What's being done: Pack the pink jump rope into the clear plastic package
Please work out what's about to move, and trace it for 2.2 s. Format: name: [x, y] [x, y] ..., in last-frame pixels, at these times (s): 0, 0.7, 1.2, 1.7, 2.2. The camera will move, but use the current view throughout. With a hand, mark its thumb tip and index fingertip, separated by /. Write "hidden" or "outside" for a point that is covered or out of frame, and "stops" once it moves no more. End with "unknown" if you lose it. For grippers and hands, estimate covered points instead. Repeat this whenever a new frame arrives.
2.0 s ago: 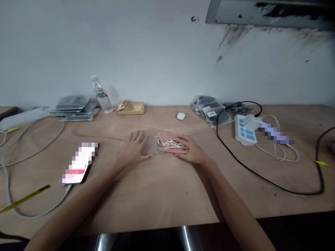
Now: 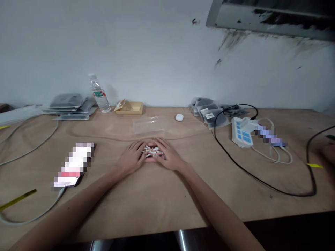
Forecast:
left hand: [146, 153]/[149, 144] [150, 158]/[149, 143] [153, 159]/[150, 143] [152, 160]/[153, 144] [155, 160]/[153, 142]
right hand: [154, 155]/[152, 140] [160, 153]/[159, 141] [159, 156]/[158, 140] [165, 159]/[163, 140] [165, 159]/[162, 140]

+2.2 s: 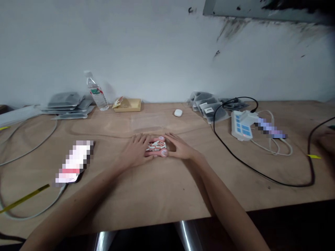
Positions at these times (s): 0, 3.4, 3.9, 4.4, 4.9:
left hand: [154, 155]/[152, 138] [155, 149]/[167, 151] [155, 150]/[168, 148] [154, 149]/[166, 150] [153, 148]/[161, 151]
right hand: [164, 155]/[161, 136] [151, 130]/[150, 148] [149, 129]/[141, 140] [152, 130]/[144, 142] [155, 123]/[142, 132]

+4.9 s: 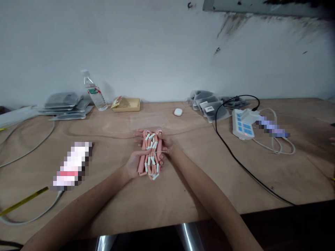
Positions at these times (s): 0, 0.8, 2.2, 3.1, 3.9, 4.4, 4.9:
pink and white beaded jump rope: [151, 153] [151, 153] [147, 141] [151, 149] [153, 143] stops
left hand: [152, 149]/[160, 151] [153, 150]/[165, 153] [147, 147]/[147, 138] [151, 157]/[150, 140] [151, 149]/[151, 137] stops
right hand: [154, 123]/[141, 132] [152, 126]/[140, 133] [169, 139]/[165, 134] [159, 153]/[157, 137] [162, 147]/[163, 134] stops

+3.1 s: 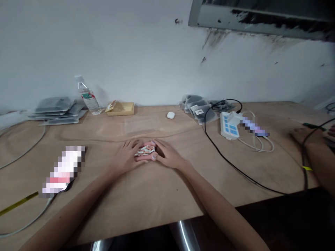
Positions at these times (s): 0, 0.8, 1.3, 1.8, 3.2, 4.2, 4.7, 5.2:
pink and white beaded jump rope: [145, 151] [147, 146] [146, 146] [147, 146] [146, 147] [146, 150] [162, 147] [161, 147]
clear plastic bag: [141, 125] [141, 125] [141, 125] [141, 125] [141, 125] [141, 125] [131, 135] [131, 142]
left hand: [145, 159]/[144, 143] [145, 151]/[144, 140] [145, 151]/[144, 140] [145, 151]/[145, 140] [145, 153]/[146, 140] [143, 148]/[144, 134] [130, 133]/[128, 128] [136, 145]/[138, 135]

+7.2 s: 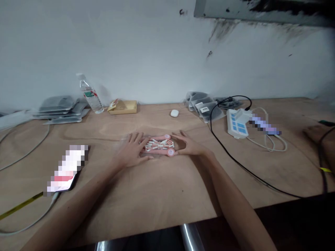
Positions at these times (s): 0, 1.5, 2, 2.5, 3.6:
pink and white beaded jump rope: [158, 146] [142, 146] [140, 145] [140, 146] [148, 152]
clear plastic bag: [140, 147] [142, 147] [141, 146] [141, 147] [149, 152]
left hand: [152, 157]/[150, 139] [154, 157]/[151, 139] [153, 155]/[148, 138] [153, 155]/[149, 138] [136, 141]/[139, 139]
right hand: [174, 154]/[170, 135] [169, 142]/[166, 135] [160, 149]/[154, 141] [160, 145]/[157, 143] [164, 151]/[159, 139]

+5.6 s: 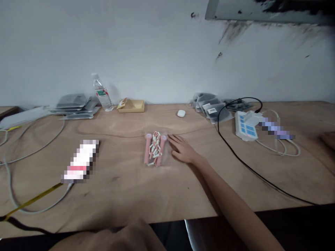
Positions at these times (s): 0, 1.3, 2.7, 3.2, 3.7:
pink and white beaded jump rope: [155, 149] [155, 149] [153, 140] [151, 141] [150, 143]
clear plastic bag: [157, 149] [157, 149] [154, 143] [151, 142] [150, 144]
right hand: [171, 151]/[166, 139] [171, 151]/[166, 137] [172, 141]/[172, 131] [171, 145]/[166, 143] [167, 154]/[165, 137]

